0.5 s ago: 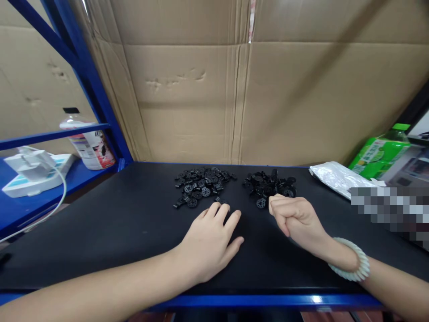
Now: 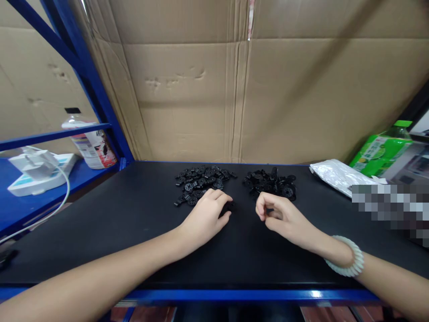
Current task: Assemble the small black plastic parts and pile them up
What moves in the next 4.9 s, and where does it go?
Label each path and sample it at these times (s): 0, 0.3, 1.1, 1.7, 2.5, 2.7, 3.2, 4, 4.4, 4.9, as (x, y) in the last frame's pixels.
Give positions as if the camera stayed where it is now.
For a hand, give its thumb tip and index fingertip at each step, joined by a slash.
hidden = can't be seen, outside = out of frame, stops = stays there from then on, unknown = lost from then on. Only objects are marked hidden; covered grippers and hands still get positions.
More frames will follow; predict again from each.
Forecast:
small black plastic part: hidden (238, 212) (254, 235) (259, 236) hidden hidden hidden hidden hidden hidden
small black plastic part: hidden hidden (231, 200) (231, 200) (235, 209) (236, 212) (251, 225) (255, 234) (254, 236) (253, 237)
left hand: (227, 212)/(234, 204) (239, 217)/(252, 204) (263, 247)/(266, 231) (251, 238)/(258, 233) (237, 214)/(241, 207) (250, 222)/(248, 212) (267, 244)/(257, 224) (269, 250)/(266, 236) (267, 250)/(262, 241) (261, 248)/(259, 238)
right hand: (267, 222)/(265, 218) (249, 228)/(243, 220) (260, 244)/(246, 228) (269, 249)/(250, 229) (275, 192)/(265, 179) (259, 209)/(257, 208) (255, 237)/(242, 222) (262, 247)/(245, 237) (266, 248)/(252, 246) (258, 251)/(245, 241)

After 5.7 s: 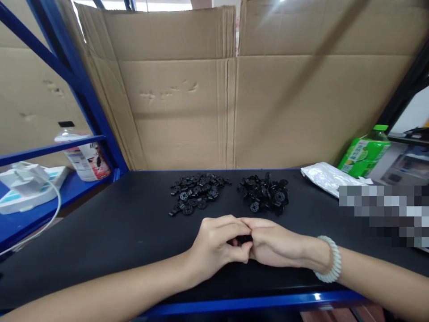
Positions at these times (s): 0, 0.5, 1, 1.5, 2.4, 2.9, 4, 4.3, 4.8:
small black plastic part: (245, 240) (243, 226) (245, 216) hidden hidden hidden hidden hidden hidden
left hand: (250, 241)/(255, 238) (235, 218)/(243, 215) (227, 211)/(237, 214) (234, 229)/(247, 226) (232, 236)/(239, 237) (243, 242)/(247, 229) (250, 244)/(254, 235) (237, 221)/(245, 217) (237, 241)/(247, 228)
right hand: (250, 250)/(236, 235) (241, 239)/(234, 224) (248, 227)/(240, 209) (273, 185)/(264, 171) (253, 212)/(245, 210) (245, 223)/(242, 218) (239, 246)/(234, 236) (243, 241)/(235, 232) (266, 186)/(268, 176)

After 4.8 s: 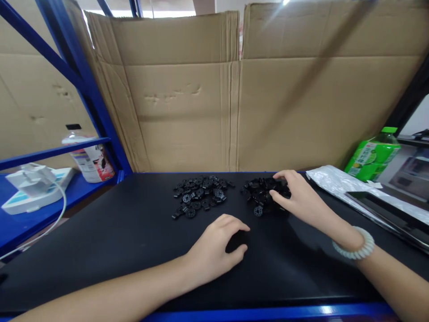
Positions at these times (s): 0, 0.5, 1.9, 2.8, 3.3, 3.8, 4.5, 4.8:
small black plastic part: hidden hidden (251, 247) (246, 224) (274, 174) hidden hidden hidden
left hand: (242, 247)/(252, 234) (228, 237)/(232, 233) (250, 256)/(258, 250) (232, 214)/(234, 205) (237, 225)/(245, 224) (237, 231)/(234, 206) (233, 222)/(232, 223) (234, 227)/(233, 216)
right hand: (272, 190)/(274, 179) (267, 207)/(258, 200) (256, 258)/(244, 247) (246, 233)/(235, 210) (277, 182)/(273, 171) (272, 196)/(261, 193) (261, 218)/(250, 220) (257, 223)/(246, 221)

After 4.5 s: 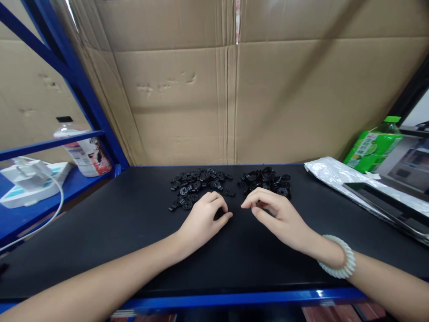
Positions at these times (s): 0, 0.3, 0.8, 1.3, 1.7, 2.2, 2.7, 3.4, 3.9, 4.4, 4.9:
small black plastic part: (219, 213) (220, 212) (242, 222) (244, 230) (242, 207) hidden hidden hidden hidden hidden hidden
small black plastic part: hidden hidden hidden hidden hidden hidden hidden hidden hidden (175, 229) (239, 223)
pile of assembled black plastic parts: (265, 182) (265, 182) (265, 182) (265, 182) (265, 182) (265, 182) (281, 181) (270, 186) stops
left hand: (229, 212)/(228, 214) (230, 218)/(229, 207) (245, 231)/(252, 218) (246, 234)/(255, 233) (233, 205)/(233, 200) (254, 183)/(245, 168) (280, 179)/(262, 167) outside (280, 254)/(275, 231) (173, 230)/(176, 230) (237, 234)/(241, 215)
right hand: (255, 209)/(244, 211) (251, 213)/(241, 211) (244, 232)/(233, 222) (249, 239)/(234, 233) (253, 221)/(237, 201) (290, 169)/(279, 157) (280, 178)/(269, 164) (373, 190)/(368, 172) (359, 257)/(349, 236) (275, 258)/(266, 260) (244, 226)/(234, 232)

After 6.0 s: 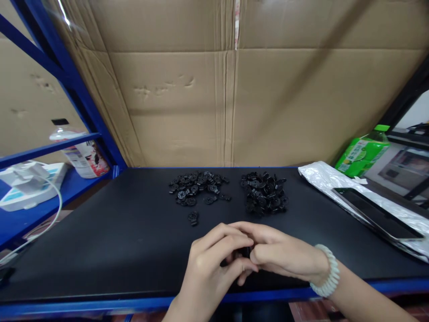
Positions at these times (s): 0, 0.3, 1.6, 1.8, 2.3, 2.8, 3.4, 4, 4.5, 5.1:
small black plastic part: (247, 251) (249, 249) (249, 241) (252, 229) hidden hidden hidden hidden hidden hidden
small black plastic part: (193, 218) (193, 218) (193, 218) (193, 218) hidden hidden (238, 215) (239, 228) (239, 234) (250, 173)
left hand: (256, 259)/(257, 249) (260, 256)/(264, 248) (236, 229)/(239, 226) (234, 232)/(233, 215) (205, 231)/(213, 229) (210, 236)/(223, 227) (236, 222)/(247, 213) (244, 234)/(248, 221) (240, 236)/(250, 232) (209, 197)/(213, 187)
right hand: (252, 268)/(222, 242) (260, 263)/(228, 240) (261, 259)/(232, 235) (258, 246)/(238, 223) (264, 201)/(253, 185) (239, 233)/(227, 228) (237, 216)/(232, 215) (244, 237)/(229, 222) (248, 242)/(233, 232) (267, 190)/(259, 176)

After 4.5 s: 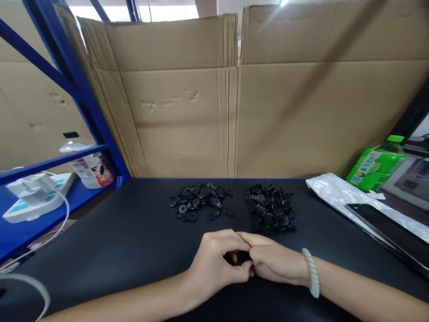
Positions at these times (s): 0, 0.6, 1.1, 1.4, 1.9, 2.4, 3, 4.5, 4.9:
small black plastic part: (244, 257) (254, 187) hidden hidden hidden hidden hidden hidden hidden
small black plastic part: hidden hidden (230, 227) (239, 240) (241, 239) (245, 251) (246, 237) hidden hidden
small black plastic part: (229, 213) (229, 213) (229, 213) (229, 213) (229, 213) (229, 213) (229, 213) (242, 244) (243, 244)
left hand: (245, 260)/(256, 256) (211, 213)/(216, 202) (224, 227)/(231, 226) (241, 251)/(246, 233) (240, 247)/(245, 237) (249, 257)/(258, 248) (236, 235)/(240, 229) (247, 257)/(249, 238) (241, 251)/(247, 239)
right hand: (254, 269)/(237, 256) (273, 207)/(264, 192) (248, 242)/(239, 228) (242, 246)/(240, 242) (244, 248)/(237, 240) (245, 264)/(230, 239) (246, 253)/(234, 225) (239, 243)/(244, 250) (243, 246)/(240, 236)

